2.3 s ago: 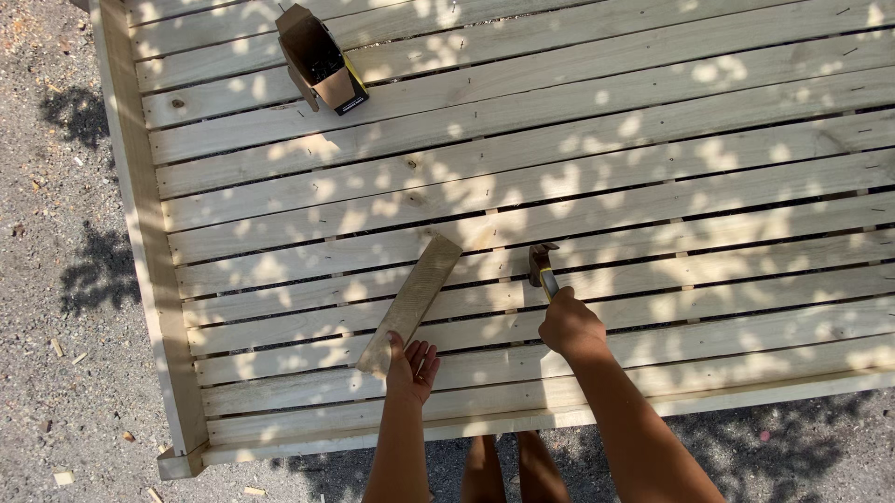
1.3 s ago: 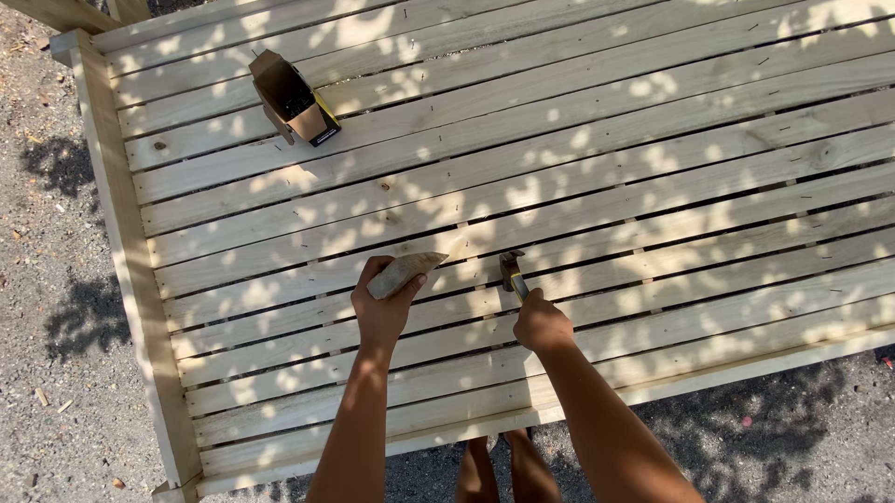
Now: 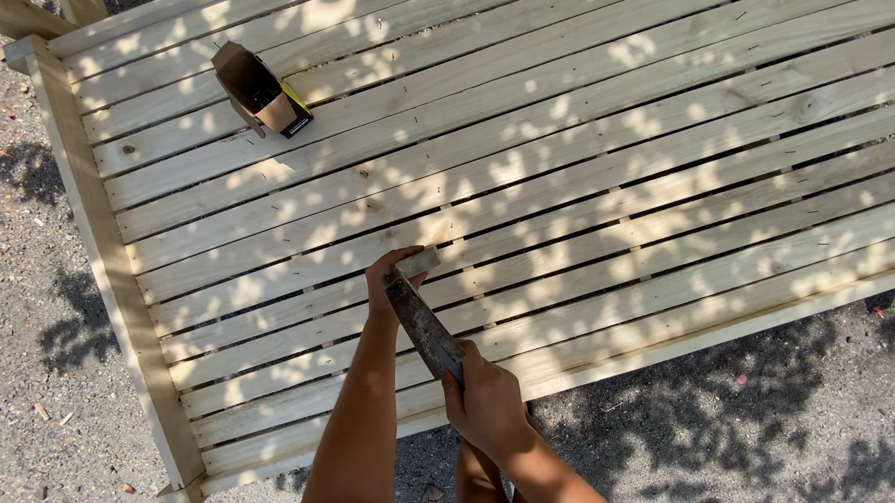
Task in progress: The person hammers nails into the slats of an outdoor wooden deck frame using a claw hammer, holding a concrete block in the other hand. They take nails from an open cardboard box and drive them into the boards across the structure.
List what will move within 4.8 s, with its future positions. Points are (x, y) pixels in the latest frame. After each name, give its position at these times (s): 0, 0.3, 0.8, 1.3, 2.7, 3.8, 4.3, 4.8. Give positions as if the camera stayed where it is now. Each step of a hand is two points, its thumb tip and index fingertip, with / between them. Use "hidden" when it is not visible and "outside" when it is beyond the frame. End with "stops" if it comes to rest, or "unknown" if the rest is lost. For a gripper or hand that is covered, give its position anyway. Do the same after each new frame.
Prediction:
claw hammer with yellow and black handle: (450, 366) (454, 359) (513, 337) (504, 344) (552, 294) (544, 325) (528, 327) (466, 341)
grey-tan wedge-shaped block: (418, 263) (419, 265) (424, 265) (432, 268) (439, 263) (409, 259) (411, 222) (410, 235)
left hand: (432, 265)/(424, 239) (430, 268)/(425, 240) (430, 269)/(427, 245) (433, 273)/(434, 251) (437, 273)/(436, 249) (416, 262)/(411, 240) (427, 230)/(419, 206) (413, 220)/(413, 206)
right hand: (447, 369)/(456, 348) (448, 362)/(462, 352) (501, 346)/(518, 343) (489, 352)/(498, 339) (531, 300)/(541, 298) (527, 335)/(538, 346) (517, 341)/(527, 350) (464, 339)/(464, 320)

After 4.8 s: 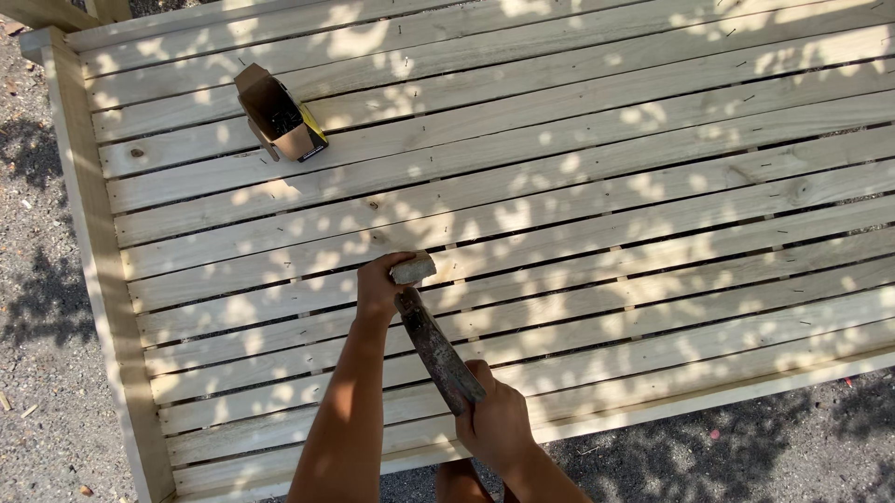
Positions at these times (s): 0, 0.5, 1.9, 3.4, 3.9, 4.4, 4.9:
claw hammer with yellow and black handle: (459, 388) (458, 361) (512, 331) (502, 293) (517, 265) (504, 250) (507, 258)
grey-tan wedge-shaped block: (413, 270) (394, 267) (417, 262) (423, 263) (422, 265) (390, 238) (389, 225)
left hand: (417, 256)/(417, 241) (409, 269)/(400, 246) (419, 270)/(416, 252) (423, 273)/(420, 251) (424, 269)/(420, 249) (394, 245)/(390, 221) (398, 236)/(392, 216)
right hand: (457, 386)/(459, 367) (450, 371)/(462, 371) (496, 331)/(512, 323) (495, 302)/(509, 307) (511, 277)/(528, 282) (502, 267)/(517, 264) (504, 270)/(517, 276)

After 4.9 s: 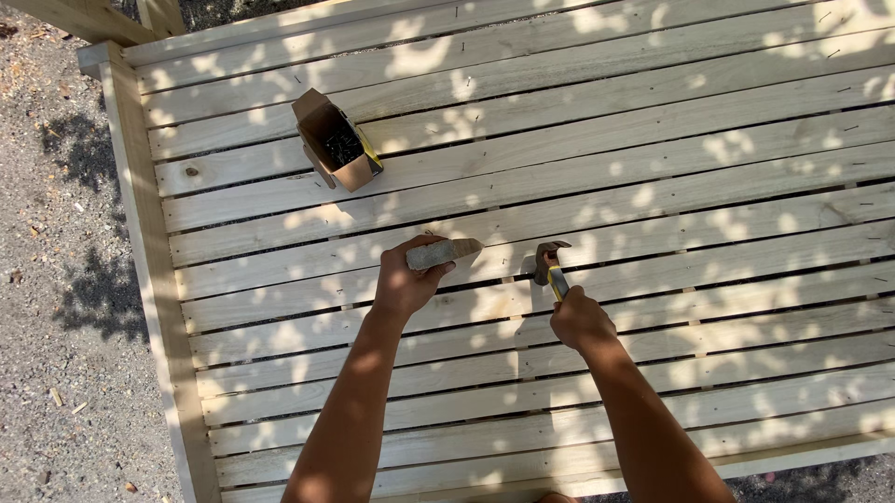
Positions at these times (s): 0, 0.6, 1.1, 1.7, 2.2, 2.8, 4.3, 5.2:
claw hammer with yellow and black handle: (559, 286) (540, 279) (553, 296) (653, 275) (681, 271) (657, 306) (538, 292) (573, 312)
grey-tan wedge-shaped block: (442, 253) (475, 243) (478, 242) (500, 243) (504, 243) (504, 243) (485, 256) (489, 241)
left hand: (451, 265)/(444, 242) (485, 251)/(480, 228) (490, 251)/(486, 229) (496, 253)/(491, 232) (499, 253)/(492, 230) (492, 252)/(486, 230) (474, 265)/(475, 242) (480, 257)/(475, 236)
right hand: (557, 300)/(570, 305) (536, 290)/(555, 282) (543, 307)/(560, 302) (631, 300)/(628, 298) (657, 293)/(650, 299) (631, 316)/(628, 319) (526, 291)/(541, 294) (556, 313)/(566, 322)

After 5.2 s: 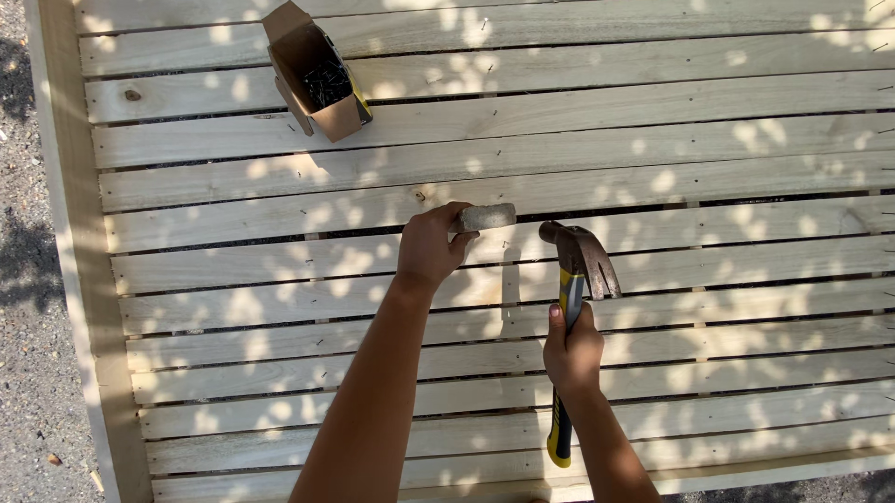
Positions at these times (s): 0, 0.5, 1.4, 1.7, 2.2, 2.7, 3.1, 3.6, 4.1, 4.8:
claw hammer with yellow and black handle: (571, 303) (596, 305) (581, 269) (541, 280) (544, 275) (556, 299) (552, 306) (552, 308) (547, 292) (513, 301)
grey-tan wedge-shaped block: (487, 217) (487, 219) (488, 226) (487, 228) (485, 242) (464, 273) (463, 215) (427, 196) (435, 191) (419, 197)
left hand: (475, 234)/(472, 210) (477, 235)/(472, 209) (477, 237)/(475, 214) (475, 239)/(475, 213) (465, 249)/(471, 223) (459, 292)/(463, 265) (462, 224)/(464, 194) (428, 200)/(429, 175) (435, 199)/(435, 175) (428, 203)/(432, 182)
right hand: (552, 302)/(561, 313) (573, 310)/(576, 319) (565, 281)/(568, 295) (529, 285)/(544, 293) (530, 280)/(544, 291) (545, 297)/(562, 304) (537, 303)/(556, 309) (537, 305)/(554, 311) (530, 297)/(532, 310) (492, 306)/(496, 288)

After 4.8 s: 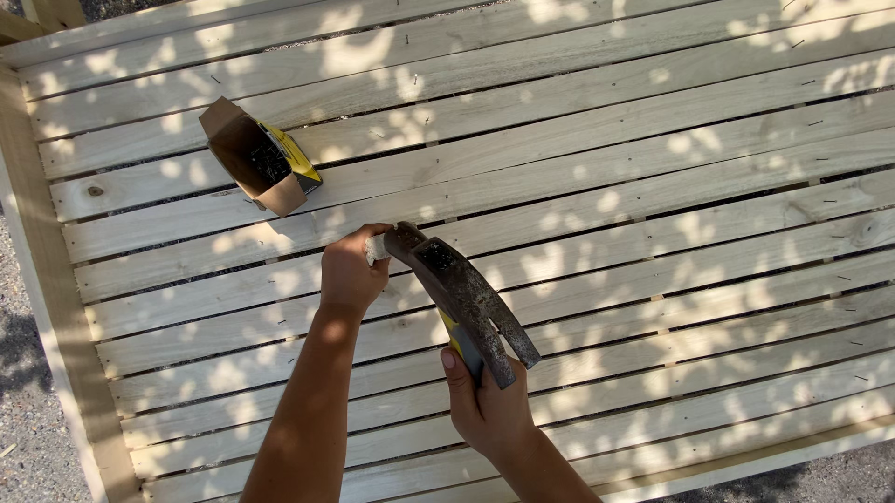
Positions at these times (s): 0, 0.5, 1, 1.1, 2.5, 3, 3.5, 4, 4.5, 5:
claw hammer with yellow and black handle: (468, 347) (454, 337) (513, 325) (518, 325) (526, 334) (521, 312) (520, 261) (521, 271) stops
grey-tan wedge-shaped block: (380, 246) (396, 242) (395, 244) (396, 244) (356, 224) (368, 223) (370, 227) (375, 221) (385, 219) (414, 223)
left hand: (390, 250)/(390, 230) (391, 251)/(393, 229) (392, 250)/(390, 230) (391, 251)/(391, 229) (361, 240)/(348, 216) (375, 239)/(364, 221) (379, 241)/(369, 221) (383, 238)/(371, 218) (390, 236)/(378, 211) (411, 239)/(401, 209)
right hand: (449, 354)/(451, 336) (432, 343)/(446, 339) (502, 331)/(508, 342) (507, 328)/(513, 341) (511, 331)/(526, 337) (510, 319)/(516, 324) (507, 267)/(519, 270) (509, 282)/(522, 289) (500, 275)/(514, 277) (503, 271)/(510, 274)

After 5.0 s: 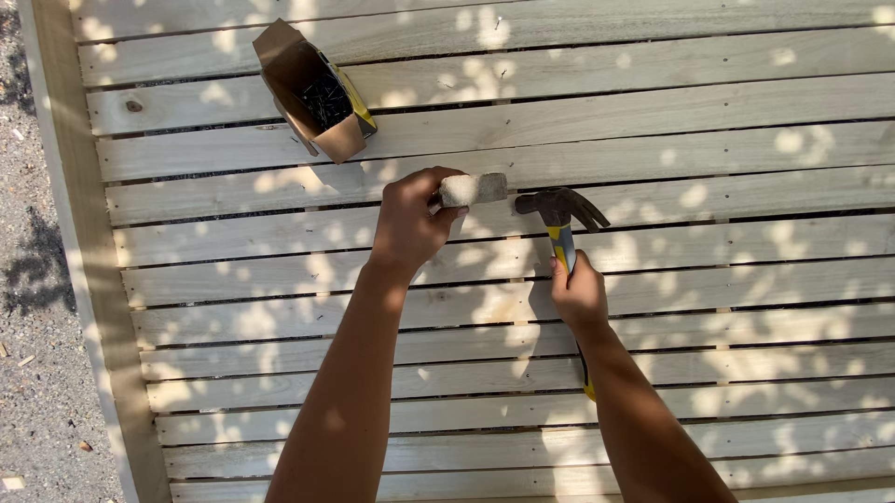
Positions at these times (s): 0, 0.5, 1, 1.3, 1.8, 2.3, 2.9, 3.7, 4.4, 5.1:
claw hammer with yellow and black handle: (565, 256) (558, 255) (553, 259) (614, 232) (581, 202) (580, 255) (503, 236) (625, 254) (613, 255) (583, 224)
grey-tan wedge-shaped block: (474, 189) (414, 152) (420, 148) (444, 139) (459, 146) (447, 151) (444, 153) (462, 159) (471, 158) (474, 154)
left hand: (469, 206)/(463, 171) (426, 164)/(414, 136) (427, 165)/(423, 133) (450, 161)/(445, 130) (456, 162)/(454, 133) (446, 166)/(446, 139) (438, 164)/(442, 138) (453, 171)/(452, 144) stops
right hand: (552, 255)/(558, 260) (545, 259)/(556, 266) (538, 265)/(545, 277) (563, 230)/(575, 233) (558, 207)/(571, 217) (563, 261)/(565, 276) (494, 251)/(509, 245) (590, 273)/(582, 276) (594, 273)/(595, 282) (561, 216)/(571, 205)

